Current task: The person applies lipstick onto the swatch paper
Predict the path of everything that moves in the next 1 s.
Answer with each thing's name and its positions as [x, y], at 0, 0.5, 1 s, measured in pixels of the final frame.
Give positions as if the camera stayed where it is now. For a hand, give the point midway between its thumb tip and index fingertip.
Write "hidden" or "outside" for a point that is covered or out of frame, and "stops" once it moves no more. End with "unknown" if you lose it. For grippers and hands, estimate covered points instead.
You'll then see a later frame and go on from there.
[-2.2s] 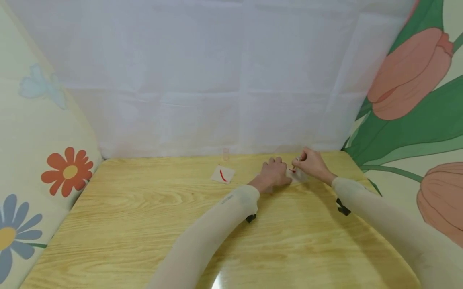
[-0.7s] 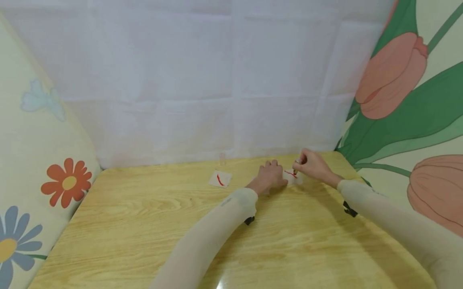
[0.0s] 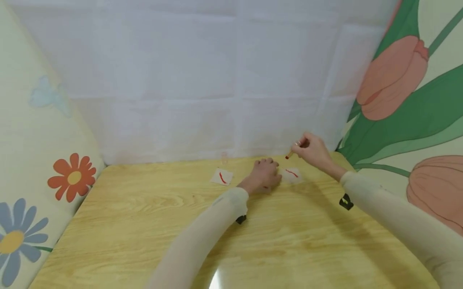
gold tube of red lipstick: [293, 151] [274, 149] [257, 143]
left hand: [265, 169] [253, 166] [236, 149]
right hand: [280, 148] [264, 145] [249, 141]

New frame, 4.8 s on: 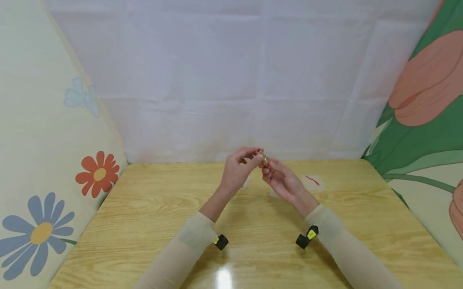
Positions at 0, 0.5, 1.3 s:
left hand: [248, 153] [248, 154] [231, 146]

